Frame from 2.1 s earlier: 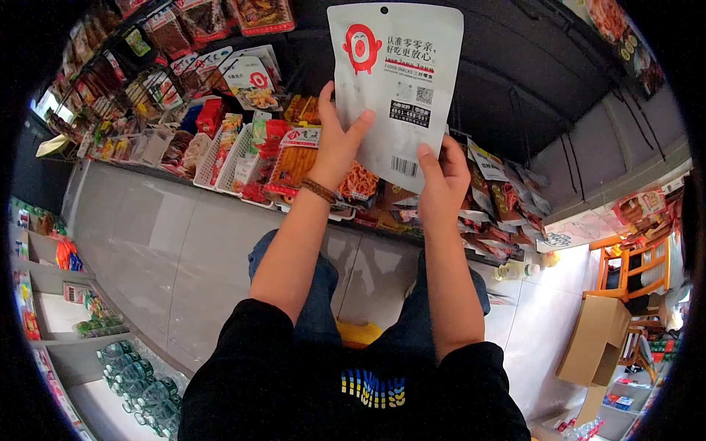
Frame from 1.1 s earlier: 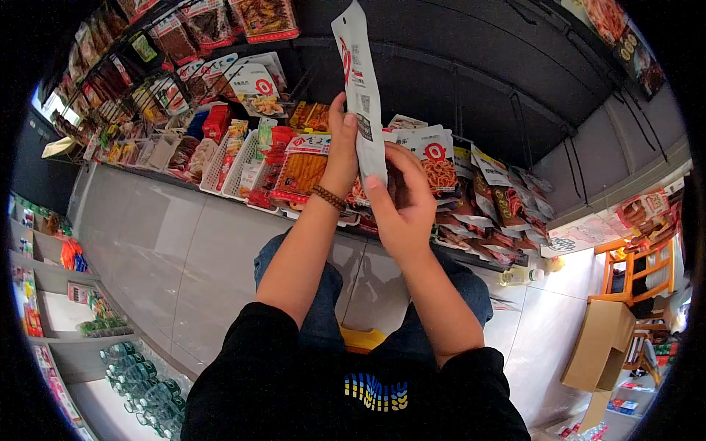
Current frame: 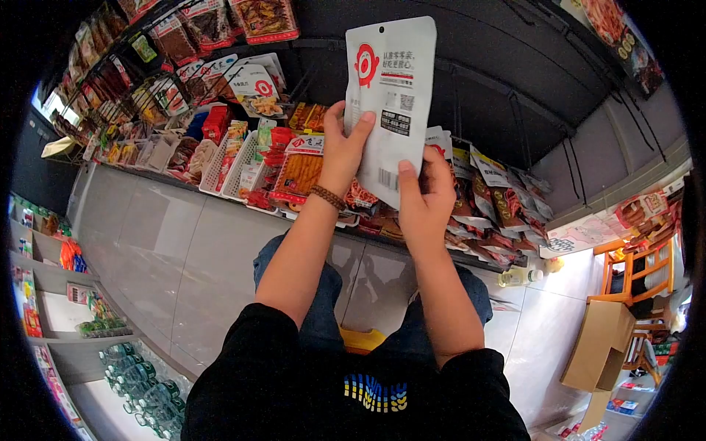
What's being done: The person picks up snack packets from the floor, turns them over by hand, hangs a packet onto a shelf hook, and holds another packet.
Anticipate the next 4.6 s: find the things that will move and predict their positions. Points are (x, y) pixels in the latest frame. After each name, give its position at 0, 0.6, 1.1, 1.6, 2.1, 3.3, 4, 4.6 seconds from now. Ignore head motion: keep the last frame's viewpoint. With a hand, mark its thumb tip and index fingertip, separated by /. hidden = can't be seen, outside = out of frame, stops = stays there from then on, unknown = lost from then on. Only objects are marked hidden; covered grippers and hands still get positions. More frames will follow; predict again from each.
white and black beef snack packet: (388, 108) (420, 113) (418, 110) (424, 111) (448, 116) (470, 146) stops
left hand: (368, 114)/(346, 104) (380, 128)/(365, 109) (378, 123)/(373, 111) (392, 133)/(392, 119) (434, 181)/(426, 125) (446, 188)/(429, 138) (442, 184)/(406, 125) (419, 156)/(411, 135)
right hand: (405, 163)/(413, 148) (457, 152)/(459, 147) (457, 147)/(468, 139) (429, 153)/(470, 131) (449, 152)/(460, 132) (469, 158)/(447, 134) (475, 160)/(452, 135) (481, 164)/(460, 139)

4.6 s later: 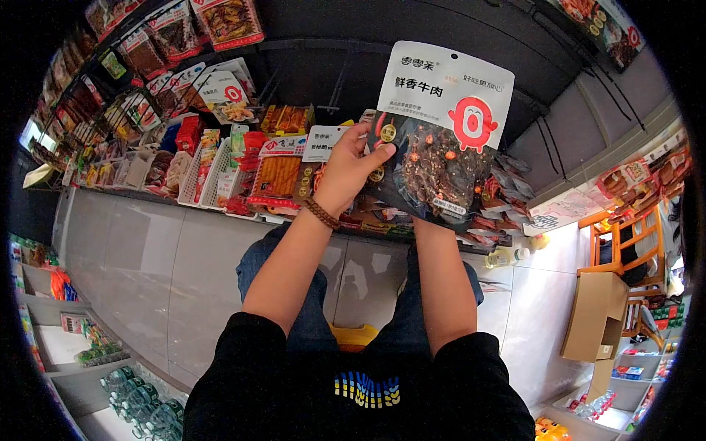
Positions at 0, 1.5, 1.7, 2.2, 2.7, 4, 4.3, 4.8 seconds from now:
white and black beef snack packet: (439, 135) (392, 93) (392, 91) (388, 97) stops
left hand: (392, 146)/(382, 126) (327, 118)/(335, 113) (325, 121)/(332, 115) (321, 123)/(327, 119) (319, 124)/(328, 120) (326, 123)/(335, 119) stops
right hand: (455, 149)/(432, 125) (433, 136)/(428, 126) (434, 138)/(427, 128) (433, 141)/(425, 135) stops

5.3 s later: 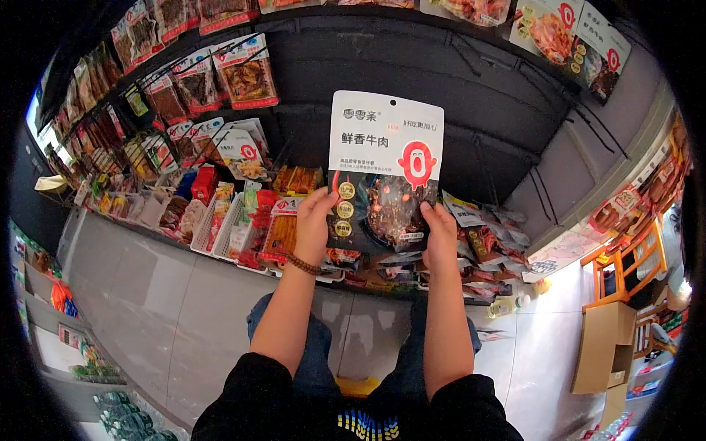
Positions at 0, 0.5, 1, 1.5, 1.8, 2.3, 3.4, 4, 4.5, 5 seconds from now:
left hand: (333, 194)/(341, 189) (331, 192)/(340, 189) (332, 191)/(339, 190) (335, 192)/(335, 188) (330, 191)/(336, 189) (337, 194)/(344, 189) (340, 200)/(346, 192) (337, 195)/(346, 192) (351, 195)/(353, 190) (360, 201)/(355, 193)

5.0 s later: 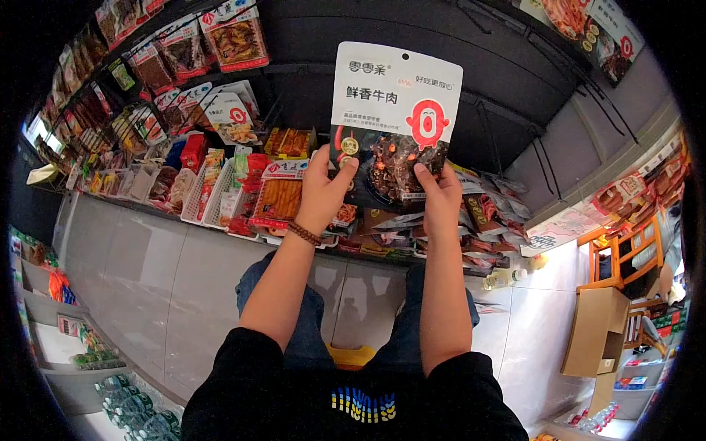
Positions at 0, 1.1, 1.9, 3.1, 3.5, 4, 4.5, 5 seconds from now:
white and black beef snack packet: (393, 126) (380, 131) (374, 136) (371, 136) (376, 137) (384, 136) (391, 133) (414, 136)
left hand: (355, 160)/(350, 152) (353, 154)/(336, 145) (348, 152)/(345, 149) (338, 149)/(341, 153) (350, 153)/(333, 152) (344, 153)/(333, 148) (354, 159)/(345, 152) (385, 178)/(378, 157)
right hand: (419, 165)/(420, 157) (431, 170)/(414, 160) (395, 182)/(394, 160) (392, 182)/(393, 160) (397, 176)/(399, 162) (411, 169)/(410, 161) (414, 163)/(415, 162) (423, 161)/(421, 159)

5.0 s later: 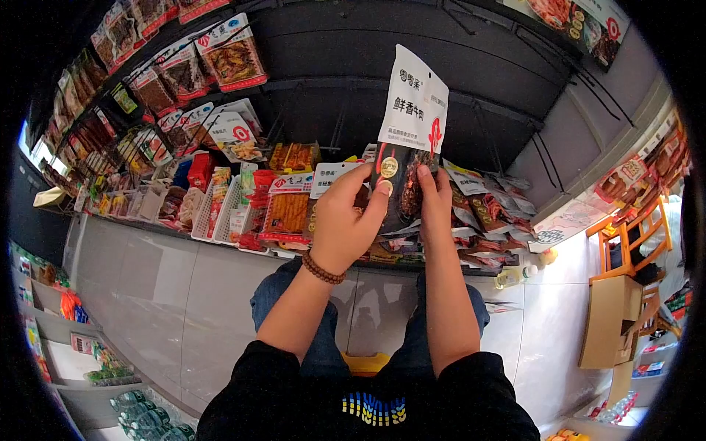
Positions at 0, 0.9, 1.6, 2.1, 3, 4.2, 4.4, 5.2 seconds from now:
white and black beef snack packet: (410, 143) (416, 144) (447, 158) (533, 161) (647, 80) hidden hidden (608, 25)
left hand: (384, 186)/(376, 166) (409, 217)/(404, 174) (404, 209)/(396, 192) (503, 192)/(497, 178) (644, 106)/(637, 62) (627, 70)/(614, 34) (626, 78)/(621, 58) unknown
right hand: (421, 166)/(420, 165) (423, 170)/(409, 170) (466, 197)/(476, 184) (552, 226)/(561, 211) (669, 152)/(666, 147) (668, 127)/(669, 131) (667, 146)/(669, 143) unknown

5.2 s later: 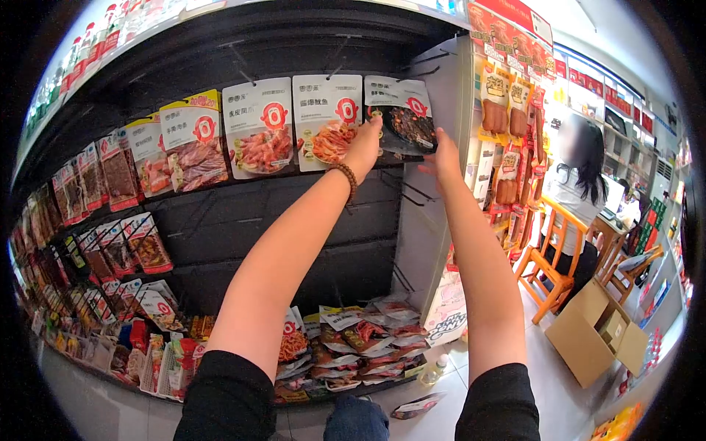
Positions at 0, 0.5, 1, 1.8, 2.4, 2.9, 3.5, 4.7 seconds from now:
left hand: (379, 117)/(374, 119) (381, 157)/(373, 153) (302, 309)/(305, 304) (240, 411)/(241, 404) (220, 421)/(212, 412) (231, 410)/(227, 403) (235, 427)/(224, 399) (234, 401)/(227, 400)
right hand: (437, 129)/(434, 133) (441, 150)/(438, 153) (421, 287)/(421, 284) (356, 414)/(363, 401) (320, 422)/(336, 402) (326, 417)/(327, 388) (325, 414)/(335, 391) (334, 415)/(347, 409)

